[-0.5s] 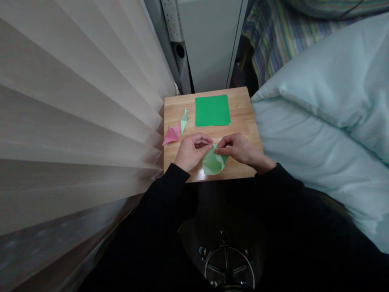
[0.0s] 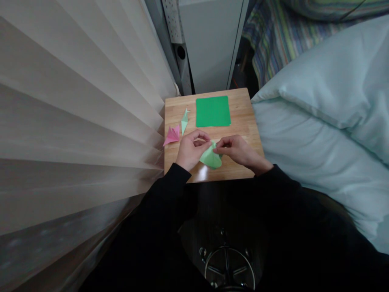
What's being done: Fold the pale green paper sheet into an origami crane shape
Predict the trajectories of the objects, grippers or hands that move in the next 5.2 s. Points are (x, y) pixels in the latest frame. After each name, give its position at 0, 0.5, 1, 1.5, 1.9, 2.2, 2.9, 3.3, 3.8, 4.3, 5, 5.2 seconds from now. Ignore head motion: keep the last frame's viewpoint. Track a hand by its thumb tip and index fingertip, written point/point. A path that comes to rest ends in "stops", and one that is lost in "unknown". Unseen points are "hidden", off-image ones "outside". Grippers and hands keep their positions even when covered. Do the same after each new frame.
right hand: (211, 150)/(216, 152) (213, 151)/(218, 153) (213, 153)/(218, 154) (211, 151)/(214, 153) (212, 150)/(216, 153) (210, 148)/(213, 150) (212, 143)/(213, 147) (210, 146)/(213, 149) (210, 151)/(212, 152) (209, 151)/(212, 155) (206, 157)/(214, 160) (207, 156)/(215, 160)

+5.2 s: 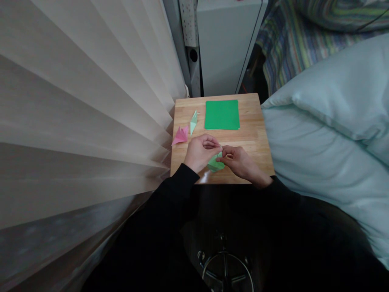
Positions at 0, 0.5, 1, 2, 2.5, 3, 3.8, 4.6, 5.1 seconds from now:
pale green paper sheet: (215, 163) (215, 163) (216, 164) (215, 157) (225, 161) (232, 163) (218, 154) (219, 165) (218, 166)
left hand: (223, 150)/(218, 145) (224, 150)/(219, 145) (223, 150)/(219, 146) (216, 145)/(211, 141) (208, 159)/(212, 153) (221, 167)/(231, 157) (222, 161)/(215, 143) (215, 153)/(218, 143) (216, 150)/(215, 140)
right hand: (215, 159)/(223, 162) (216, 158)/(223, 162) (216, 158)/(222, 162) (222, 160)/(221, 159) (236, 157)/(239, 159) (239, 151)/(237, 147) (226, 159)/(216, 150) (227, 167)/(217, 159) (225, 166)/(217, 159)

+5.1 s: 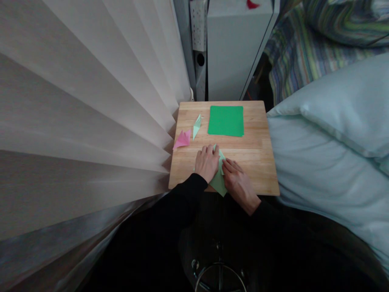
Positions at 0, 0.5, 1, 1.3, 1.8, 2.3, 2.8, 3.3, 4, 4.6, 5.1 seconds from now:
right hand: (226, 173)/(219, 166) (227, 171)/(219, 157) (229, 168)/(219, 154) (230, 168)/(219, 154) (227, 170)/(217, 155) (225, 170)/(217, 155) (225, 170)/(216, 155) (226, 171)/(215, 156) (227, 171)/(216, 156) (222, 160)/(216, 155) (221, 160)/(215, 148)

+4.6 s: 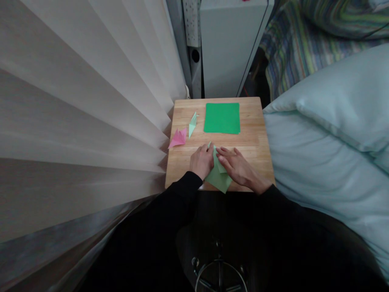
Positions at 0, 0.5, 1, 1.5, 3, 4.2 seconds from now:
right hand: (219, 158)/(212, 154) (218, 158)/(212, 146) (222, 157)/(213, 146) (225, 158)/(213, 148) stops

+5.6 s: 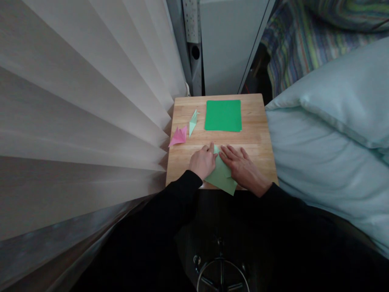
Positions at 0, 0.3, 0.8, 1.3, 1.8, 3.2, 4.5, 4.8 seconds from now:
pale green paper sheet: (221, 171) (221, 172) (222, 163) (220, 160) (224, 166) stops
left hand: (215, 154)/(212, 143) (216, 155)/(212, 142) (214, 157)/(217, 146) (213, 154)/(215, 141) (214, 160)/(221, 149) (224, 166)/(222, 146) (224, 162)/(221, 142) (222, 159)/(223, 146)
right hand: (233, 164)/(218, 155) (232, 163)/(218, 156) (231, 154)/(217, 147) (232, 156)/(216, 149) (229, 151)/(225, 148) (224, 155)/(228, 155) (230, 152)/(221, 145) (230, 156)/(225, 152)

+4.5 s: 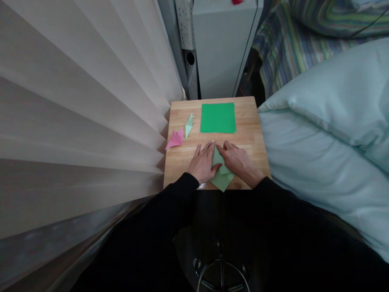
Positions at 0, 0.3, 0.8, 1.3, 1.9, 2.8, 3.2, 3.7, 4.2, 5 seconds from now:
pale green paper sheet: (221, 168) (221, 169) (221, 169) (221, 169) (221, 169) (220, 164) stops
left hand: (220, 163)/(216, 144) (218, 160)/(219, 147) (219, 163)/(219, 146) (219, 163)/(218, 147) (219, 163)/(218, 146) (209, 159)/(215, 142) (212, 158)/(211, 148) (211, 159)/(207, 140) (216, 166)/(220, 148) (214, 162)/(218, 146)
right hand: (225, 153)/(217, 147) (226, 157)/(220, 153) (230, 161)/(225, 161) (230, 161)/(227, 163) (231, 160)/(228, 164) (233, 149)/(232, 146) (220, 167)/(223, 152) (214, 166)/(221, 143) (213, 168)/(221, 144) (213, 170)/(220, 144)

